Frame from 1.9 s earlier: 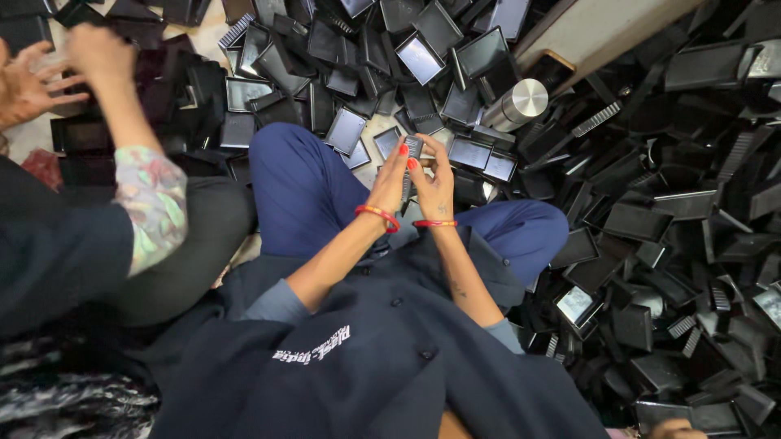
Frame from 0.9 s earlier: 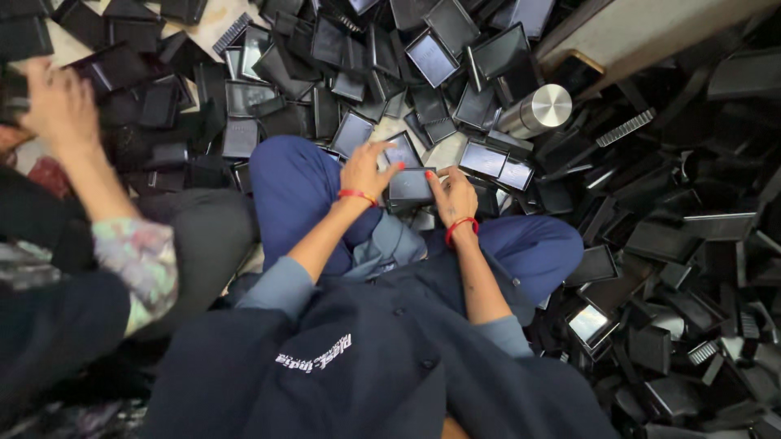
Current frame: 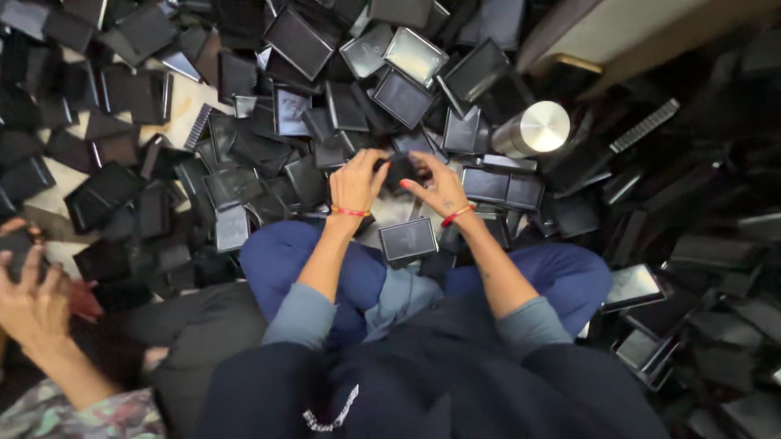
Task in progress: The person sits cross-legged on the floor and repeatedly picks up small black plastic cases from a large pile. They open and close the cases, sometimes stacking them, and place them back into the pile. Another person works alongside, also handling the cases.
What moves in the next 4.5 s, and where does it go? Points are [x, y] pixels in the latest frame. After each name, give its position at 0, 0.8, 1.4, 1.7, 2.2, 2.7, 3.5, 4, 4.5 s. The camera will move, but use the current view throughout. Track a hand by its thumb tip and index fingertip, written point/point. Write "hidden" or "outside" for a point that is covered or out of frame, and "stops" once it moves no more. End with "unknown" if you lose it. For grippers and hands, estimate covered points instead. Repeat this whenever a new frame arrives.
black plastic case tray: [398, 172] [300, 202] [370, 216] [382, 240] [393, 268] hidden hidden hidden hidden
black plastic case lid: [414, 56] [409, 53] [393, 192] [409, 254] [403, 307] [451, 332] [412, 246] stops
black plastic case lid: hidden hidden hidden hidden hidden hidden [429, 168] [413, 154] [380, 193]
left hand: [386, 166]/[381, 160] [261, 198]/[315, 173] [332, 204]/[373, 181] [351, 221]/[388, 200] [382, 241]/[409, 223] [451, 326]/[448, 288] [406, 228]/[393, 212] [366, 204]/[365, 190] [369, 200]/[336, 176]
right hand: [406, 182]/[413, 159] [410, 90]/[422, 69] [398, 194]/[418, 179] [412, 241]/[429, 199] [405, 286]/[413, 237] [471, 282]/[487, 263] [432, 217]/[442, 207] [415, 167]/[416, 156] [368, 187]/[369, 186]

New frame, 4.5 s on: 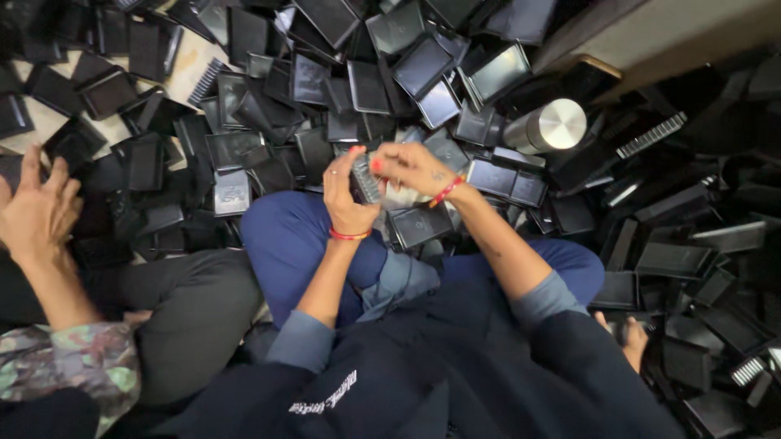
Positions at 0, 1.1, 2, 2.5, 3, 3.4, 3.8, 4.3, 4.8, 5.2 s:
black plastic case tray: [365, 178] [373, 167] [353, 175] [343, 182] hidden hidden hidden hidden hidden hidden
black plastic case lid: [393, 171] [346, 124] [356, 172] [347, 180] [357, 186] [342, 191] [335, 190] [299, 234] [374, 231] [419, 211]
left hand: [380, 177]/[352, 147] [332, 154]/[355, 126] [339, 154]/[365, 134] [329, 152]/[359, 133] [337, 154]/[367, 139] [324, 164]/[356, 150] [339, 199]/[343, 180] [277, 242]/[279, 231] [337, 217]/[345, 211] [408, 203]/[393, 180]
right hand: [379, 164]/[380, 164] [363, 141]/[359, 107] [340, 179]/[342, 147] [342, 181]/[344, 149] [349, 192]/[353, 160] [330, 212]/[338, 178] [303, 202]/[331, 179] [292, 241]/[308, 230] [388, 237]/[395, 215] [448, 197]/[452, 195]

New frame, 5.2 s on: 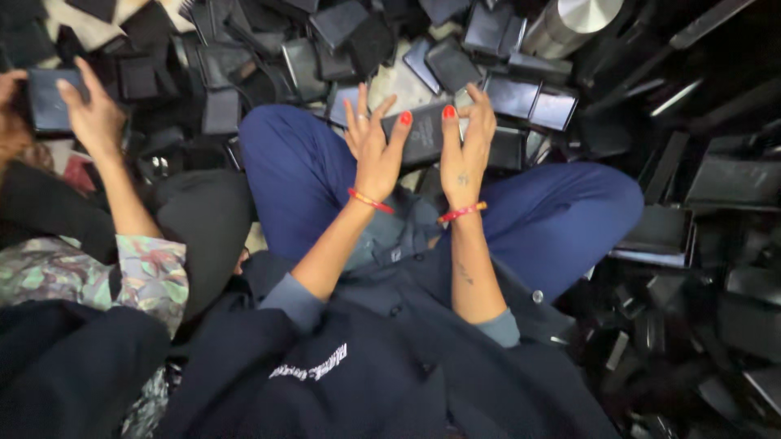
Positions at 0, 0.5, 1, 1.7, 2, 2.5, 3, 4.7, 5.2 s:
black plastic case lid: [421, 134] [421, 134] [420, 156] [415, 148] hidden hidden hidden hidden hidden
stack of black plastic cases: hidden [412, 151] [412, 151] [412, 151] [402, 153] [407, 175] [408, 206] hidden hidden
left hand: [408, 124]/[394, 100] [401, 132]/[389, 121] [402, 155]/[393, 130] [373, 120]/[373, 103] [399, 108]/[409, 127] [407, 142]/[408, 161] [396, 177]/[403, 165] outside [189, 405]/[183, 412]
right hand: [450, 112]/[456, 112] [442, 122]/[446, 101] [442, 147]/[453, 132] [463, 157]/[483, 149] [424, 169]/[425, 167] [417, 187]/[433, 169] [429, 238]/[435, 189] [147, 366]/[128, 359] [455, 78]/[449, 42]

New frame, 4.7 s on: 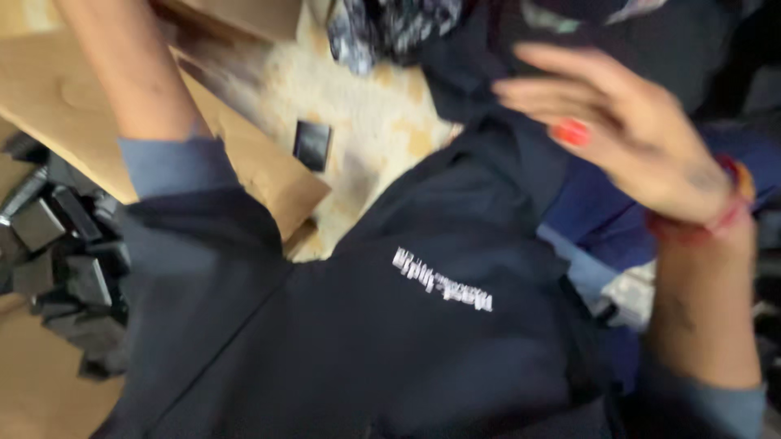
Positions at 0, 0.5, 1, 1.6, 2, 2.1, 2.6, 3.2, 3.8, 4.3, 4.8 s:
black plastic case lid: hidden hidden [596, 285] [647, 280] [690, 324] [693, 341] [669, 310] [652, 285] [639, 289] [624, 266] [614, 265]
black plastic case tray: hidden hidden hidden [779, 317] [779, 317] [779, 317] [651, 269] [657, 269] [645, 282] hidden hidden
black plastic case lid: [719, 331] [719, 331] [719, 331] [719, 331] [719, 331] [719, 331] [719, 331] [719, 331] [719, 331] [719, 331] [711, 312]
left hand: outside outside [687, 265]/[711, 267] [663, 271]/[682, 253] [723, 299]/[770, 306] [737, 290]/[779, 301] [672, 249]/[670, 256] [659, 242]/[654, 242] [612, 276]/[638, 268] [609, 251]/[623, 251] [692, 256]/[742, 269]
right hand: [570, 132]/[549, 63] [759, 388]/[779, 365] [572, 262]/[570, 262] [613, 274]/[634, 284] [670, 315]/[676, 316] [689, 333]/[695, 336] [675, 301]/[700, 299] [668, 302]/[696, 303] [664, 300]/[657, 301] [661, 287]/[659, 297] [646, 280]/[671, 298]

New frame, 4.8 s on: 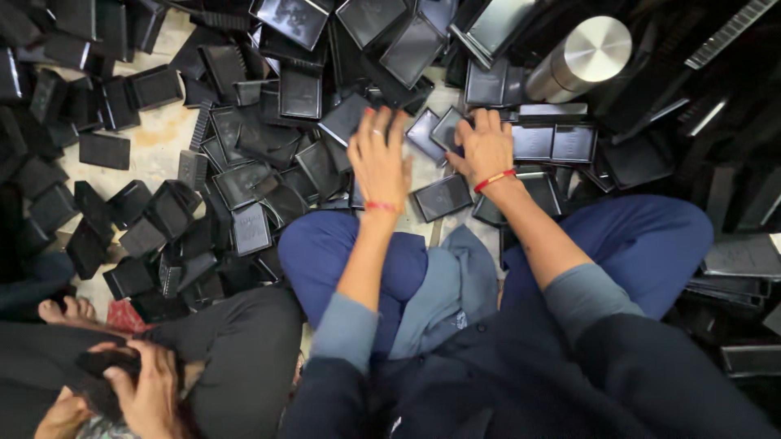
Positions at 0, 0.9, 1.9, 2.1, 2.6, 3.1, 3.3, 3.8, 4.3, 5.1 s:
black plastic case lid: [451, 130] [446, 200] [446, 190] [445, 197] [445, 199] [445, 199] [445, 199] hidden hidden hidden
black plastic case tray: [381, 126] [425, 197] [440, 193] hidden hidden hidden hidden hidden hidden hidden
black plastic case lid: [425, 133] [425, 133] [425, 133] [425, 133] [436, 143] [476, 151] [467, 167] [465, 198] [444, 199] [443, 205]
black plastic case tray: hidden hidden hidden hidden hidden [352, 112] [389, 144] [437, 179] [428, 183] hidden
black plastic case tray: hidden hidden hidden hidden hidden hidden hidden [380, 141] [380, 141] [350, 123]
left hand: [406, 154]/[401, 120] [415, 210]/[409, 179] [425, 190]/[411, 171] [430, 195]/[415, 177] [381, 152]/[374, 138] [361, 120]/[340, 103] [365, 151]/[384, 140] [430, 190]/[426, 166] [427, 199]/[418, 179] [374, 135]/[329, 108]
right hand: [450, 159]/[461, 134] [443, 185]/[444, 156] [451, 180]/[458, 160] [453, 183]/[465, 163] [449, 124]/[462, 112] [490, 141]/[485, 138] [486, 140]/[472, 129] [454, 167]/[453, 146] [452, 160]/[458, 154] [462, 174]/[477, 161]

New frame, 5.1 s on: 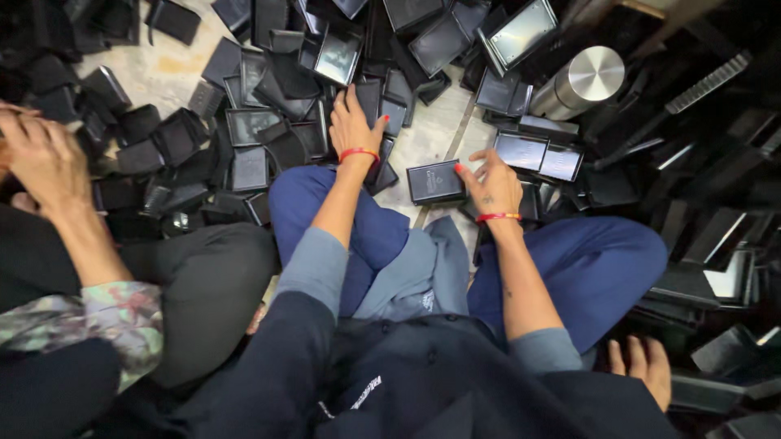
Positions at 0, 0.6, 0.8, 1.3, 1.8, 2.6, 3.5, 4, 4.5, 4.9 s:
black plastic case lid: [436, 182] [401, 180] [401, 180] [401, 180] [401, 180] hidden hidden hidden hidden hidden
black plastic case tray: [366, 102] [335, 133] [353, 128] [364, 128] [395, 136] hidden hidden hidden hidden hidden
black plastic case lid: hidden [372, 113] [391, 121] [366, 127] [385, 136] [444, 175] [440, 181] stops
black plastic case tray: hidden hidden hidden hidden hidden hidden [419, 84] [449, 127] [420, 156] [441, 169]
black plastic case lid: hidden hidden hidden hidden [499, 92] [499, 92] [508, 101] [487, 140] [473, 162] [452, 170]
left hand: [384, 120]/[350, 83] [317, 129]/[337, 115] [331, 122]/[360, 110] [354, 121]/[387, 113] [391, 129]/[399, 118] [444, 172]/[435, 159] [430, 98]/[394, 80] [445, 154]/[427, 137] [417, 158]/[413, 138] [434, 173]/[429, 149]
right hand: [457, 169]/[473, 161] [391, 128]/[384, 91] [409, 103]/[412, 94] [387, 143]/[405, 120] [393, 127]/[401, 104] [479, 163]/[488, 164] [481, 127]/[511, 91] [479, 159]/[499, 111] [485, 149]/[472, 124] [468, 163]/[461, 137]

